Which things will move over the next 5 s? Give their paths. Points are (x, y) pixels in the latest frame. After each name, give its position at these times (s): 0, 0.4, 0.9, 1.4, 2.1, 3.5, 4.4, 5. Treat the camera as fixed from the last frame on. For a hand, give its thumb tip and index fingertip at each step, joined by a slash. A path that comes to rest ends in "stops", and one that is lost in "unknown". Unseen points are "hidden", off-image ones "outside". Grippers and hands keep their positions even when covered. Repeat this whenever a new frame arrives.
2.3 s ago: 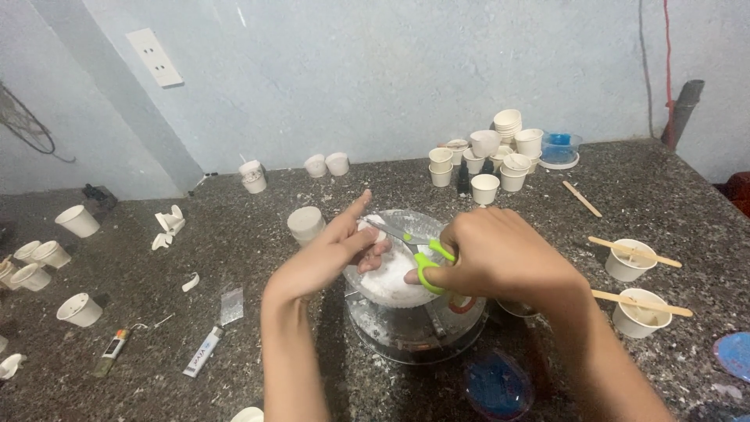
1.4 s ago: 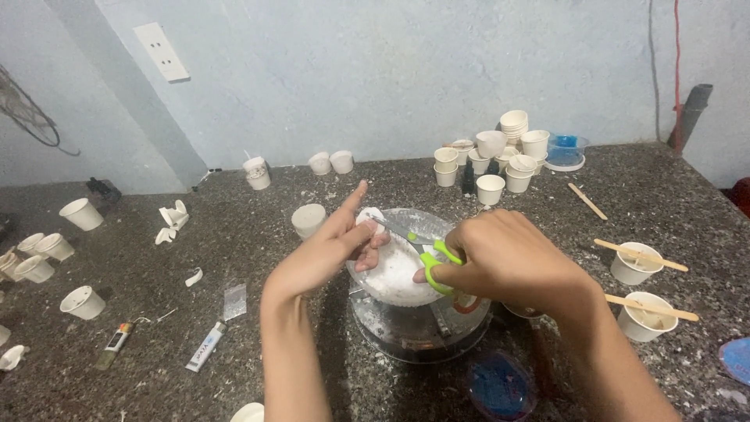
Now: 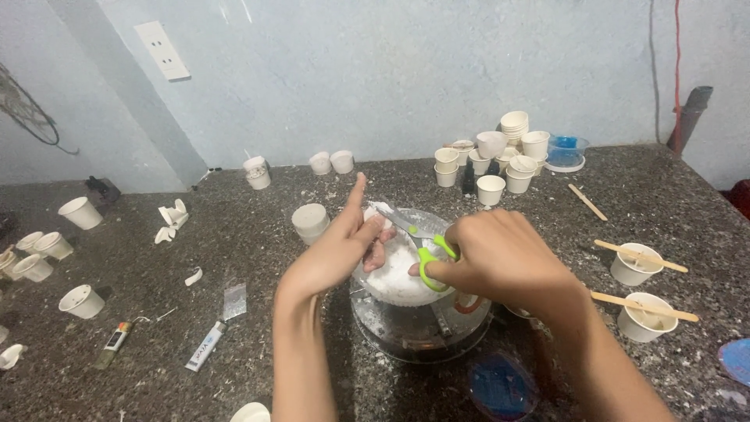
green-handled scissors: (420, 236) (423, 236) (427, 238) (424, 239) (420, 239) (426, 234) (452, 215) (447, 217)
left hand: (374, 224)/(359, 177) (374, 226)/(361, 185) (373, 227)/(361, 184) (371, 227)/(360, 182) (377, 232)/(357, 172) (386, 228)/(367, 179) (369, 216)/(379, 222) (380, 231)/(380, 233)
right hand: (429, 263)/(466, 280) (437, 264)/(477, 282) (446, 264)/(476, 284) (433, 267)/(474, 282) (430, 277)/(468, 281) (434, 260)/(478, 279) (465, 244)/(508, 264) (460, 245)/(504, 265)

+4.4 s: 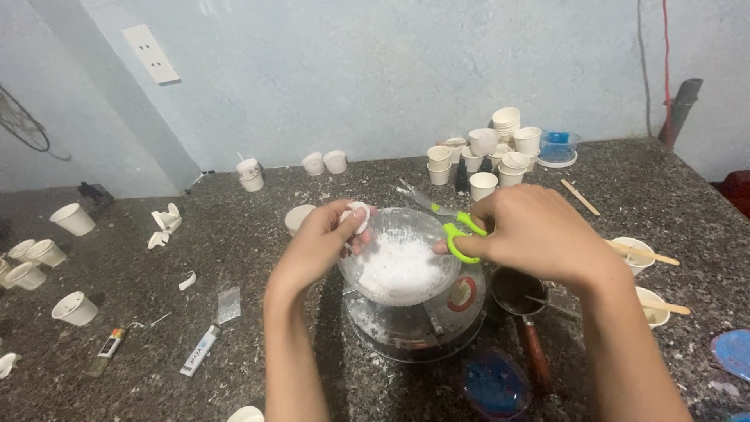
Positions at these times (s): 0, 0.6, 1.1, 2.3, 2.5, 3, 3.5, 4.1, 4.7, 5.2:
green-handled scissors: (443, 212) (438, 214) (429, 228) (418, 223) (417, 224) (418, 228) (420, 231) (418, 227) stops
small white chunk: (356, 215) (370, 217) (384, 208) (379, 198) (380, 199) (376, 204) (367, 211) (377, 208) (381, 198) (374, 196)
left hand: (361, 215)/(371, 221) (373, 230)/(373, 232) (377, 212)/(397, 219) (380, 207)/(390, 224) (377, 207)/(389, 224) (378, 209)/(390, 222) (372, 222)/(376, 220) (378, 223)/(384, 219) (384, 213)/(393, 225) (377, 210)/(385, 222)
right hand: (456, 241)/(499, 260) (451, 242)/(495, 261) (447, 253)/(483, 271) (427, 249)/(464, 265) (433, 252)/(467, 263) (440, 252)/(475, 269) (442, 255)/(478, 264) (433, 256)/(468, 264) (429, 248)/(465, 261) (428, 247)/(467, 261)

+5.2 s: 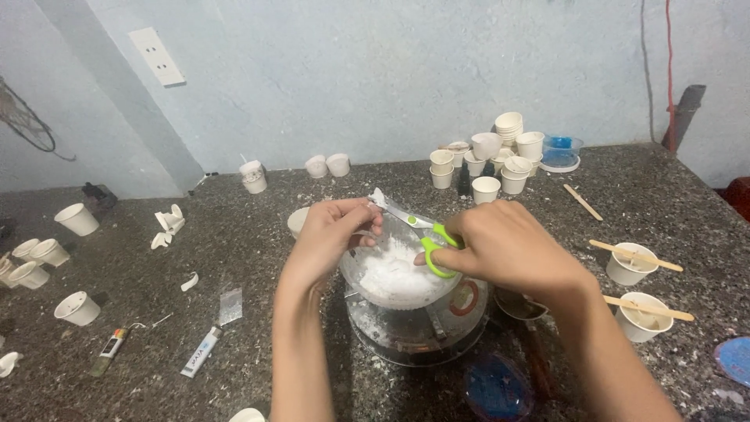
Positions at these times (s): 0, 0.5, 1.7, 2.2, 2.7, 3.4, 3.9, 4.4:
small white chunk: (376, 198) (371, 197) (373, 201) (379, 205) (382, 213) (374, 212) stops

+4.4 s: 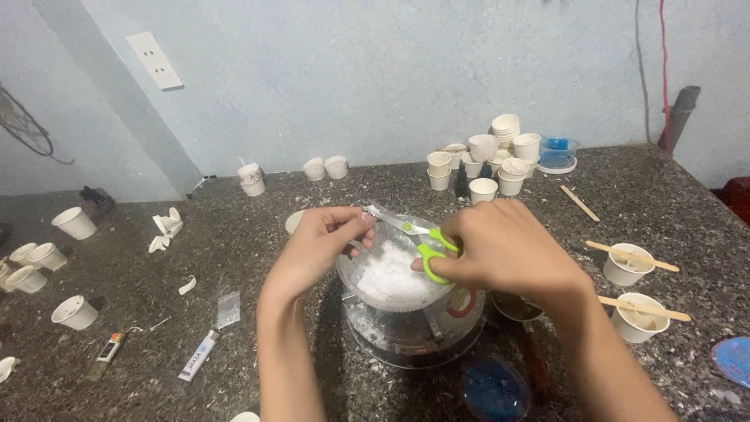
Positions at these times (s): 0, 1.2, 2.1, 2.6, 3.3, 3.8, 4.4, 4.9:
green-handled scissors: (415, 230) (421, 233) (416, 232) (420, 237) (420, 238) (424, 249) stops
small white chunk: (370, 212) (373, 214) (369, 216) (368, 216) (373, 222) (376, 236) stops
left hand: (370, 224)/(380, 229) (371, 223)/(377, 219) (366, 226)/(375, 218) (365, 226)/(372, 218) (376, 230)/(384, 224) (375, 248)/(383, 249) (374, 244)/(377, 242) (382, 240)/(381, 236)
right hand: (430, 258)/(464, 273) (443, 253)/(474, 275) (437, 256)/(468, 273) (441, 261)/(474, 276) (441, 264)/(481, 277) (438, 270)/(480, 284) (440, 268)/(473, 288) (434, 270)/(474, 286)

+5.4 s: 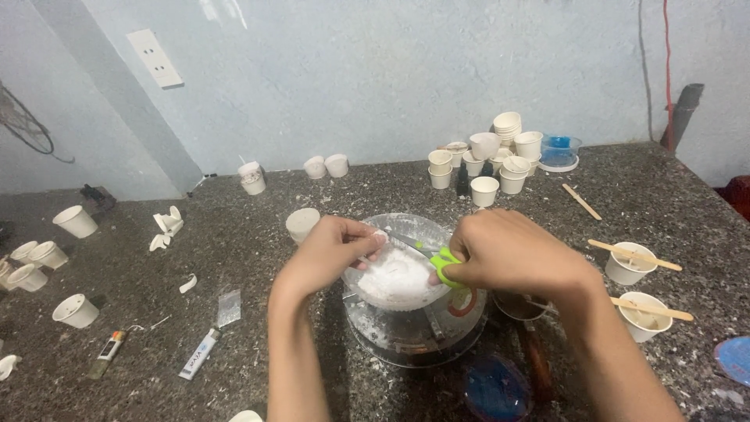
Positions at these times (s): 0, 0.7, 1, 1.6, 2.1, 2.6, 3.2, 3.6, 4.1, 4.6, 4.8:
small white chunk: (380, 237) (378, 232) (379, 230) (379, 229) (376, 225) (373, 224) (376, 223) (374, 223) (371, 225) (377, 227) (382, 228)
left hand: (384, 245)/(383, 241) (379, 240)/(382, 237) (381, 235)/(386, 240) (377, 237)/(385, 236) (375, 232)/(380, 227) (372, 230)/(380, 226) (377, 230)/(383, 228) (375, 229)/(380, 226) (375, 229)/(380, 226) (376, 234)/(384, 231) (373, 236)/(382, 235)
right hand: (443, 267)/(479, 289) (439, 271)/(478, 289) (435, 268)/(478, 286) (444, 267)/(479, 286) (427, 271)/(472, 284) (429, 273)/(477, 284) (428, 268)/(472, 282) (422, 266)/(472, 281) (425, 271)/(472, 281) (435, 274)/(478, 288) (447, 265)/(479, 284)

